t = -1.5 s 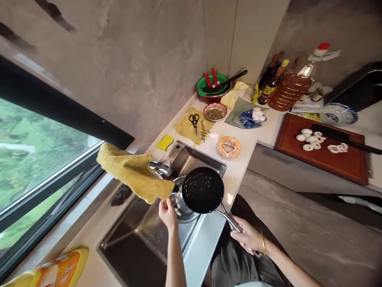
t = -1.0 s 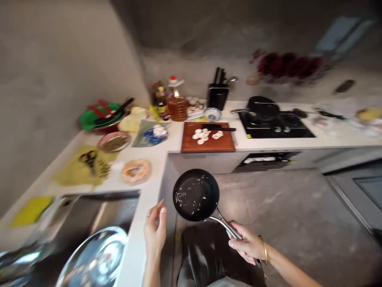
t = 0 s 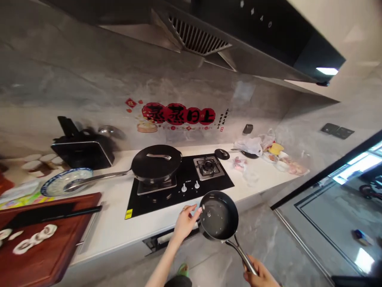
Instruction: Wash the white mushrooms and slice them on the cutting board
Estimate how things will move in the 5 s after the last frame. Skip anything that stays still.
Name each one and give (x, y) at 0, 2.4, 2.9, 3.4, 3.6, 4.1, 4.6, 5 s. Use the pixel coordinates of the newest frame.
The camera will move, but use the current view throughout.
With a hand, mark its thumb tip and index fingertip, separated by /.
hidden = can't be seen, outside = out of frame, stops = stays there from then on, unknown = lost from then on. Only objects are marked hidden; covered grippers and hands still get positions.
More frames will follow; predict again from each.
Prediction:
small black frying pan: (218, 215) (211, 156) stops
right hand: (240, 273)/(247, 272) (239, 153)/(236, 151) (239, 171)/(235, 169) (237, 189)/(232, 188) (235, 193)/(231, 192) (201, 185)/(199, 181) (196, 186)/(198, 185) (168, 208)/(168, 200)

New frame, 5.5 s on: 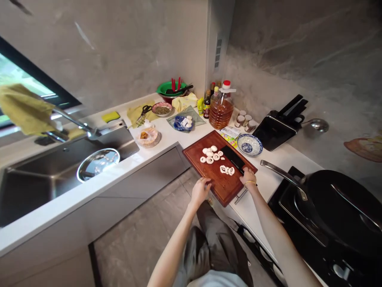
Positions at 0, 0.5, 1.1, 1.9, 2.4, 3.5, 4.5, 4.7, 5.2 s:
black kitchen knife: (234, 159) (239, 165) (228, 175) (227, 190) (226, 183) (227, 184) (225, 184) (225, 182) (225, 185)
white mushroom: (209, 160) (210, 157) (215, 166) (220, 168) stops
left hand: (210, 185)/(211, 181) (209, 163)/(210, 156) (215, 171)/(217, 163) (219, 174)/(220, 168) stops
right hand: (242, 177)/(243, 170) (237, 182)/(237, 187) (229, 190)/(228, 196) (230, 201)/(230, 207) (229, 196)/(229, 202) (230, 200)/(230, 207) (228, 199)/(228, 204) (229, 196)/(228, 203) (230, 201)/(230, 206)

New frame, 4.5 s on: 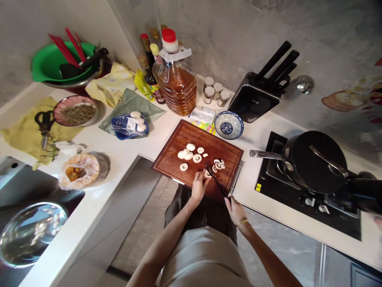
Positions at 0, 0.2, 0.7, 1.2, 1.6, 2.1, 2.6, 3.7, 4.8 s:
right hand: (226, 198)/(227, 200) (227, 198)/(227, 200) (230, 204)/(230, 204) (228, 201)/(231, 203) (225, 197)/(226, 197) (225, 204)/(226, 202) (224, 205)/(226, 204) (223, 202)/(224, 202) (222, 202)/(223, 202)

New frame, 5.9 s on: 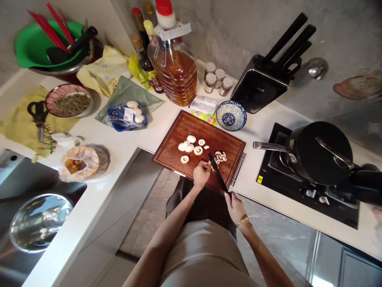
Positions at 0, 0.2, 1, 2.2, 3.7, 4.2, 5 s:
black kitchen knife: (217, 172) (217, 172) (212, 168) (219, 170) (216, 168) (214, 165) (211, 164)
white mushroom: (210, 163) (210, 163) (210, 164) (220, 158) hidden hidden hidden
white mushroom: (198, 150) (198, 150) (198, 150) (203, 161) (209, 166) stops
white mushroom: (189, 148) (189, 148) (189, 148) (191, 160) (191, 163) stops
left hand: (210, 165)/(209, 166) (210, 165)/(209, 166) (207, 166)/(209, 167) (203, 165)/(204, 158) (206, 166)/(207, 168) stops
right hand: (226, 194)/(226, 195) (226, 194)/(225, 196) (217, 186)/(218, 190) (227, 190)/(226, 190) (227, 187)/(228, 190) (223, 180)/(224, 183) (220, 179)/(222, 181)

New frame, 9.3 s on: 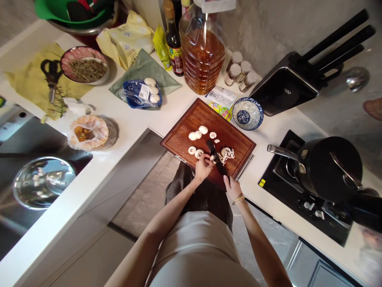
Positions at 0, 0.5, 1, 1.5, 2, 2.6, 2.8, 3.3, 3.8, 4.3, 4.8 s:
black kitchen knife: (216, 159) (219, 158) (220, 162) (219, 161) (217, 153) (217, 162) (217, 162) (216, 160) (214, 158) (222, 155) (226, 169)
left hand: (212, 161)/(211, 158) (214, 162)/(213, 158) (213, 163)/(213, 158) (212, 163)/(213, 158) (212, 163)/(212, 158) (211, 162)/(211, 159) (211, 162)/(211, 160) (211, 161)/(211, 160) (209, 161)/(210, 160) (211, 158)/(213, 154) (224, 165)/(216, 159)
right hand: (225, 176)/(224, 177) (228, 177)/(227, 180) (229, 182)/(227, 185) (228, 180)/(226, 184) (225, 173)/(223, 173) (226, 182)/(225, 185) (226, 182)/(225, 185) (222, 179)/(223, 182) (219, 173)/(218, 175) (229, 176)/(227, 178) (230, 179)/(232, 177)

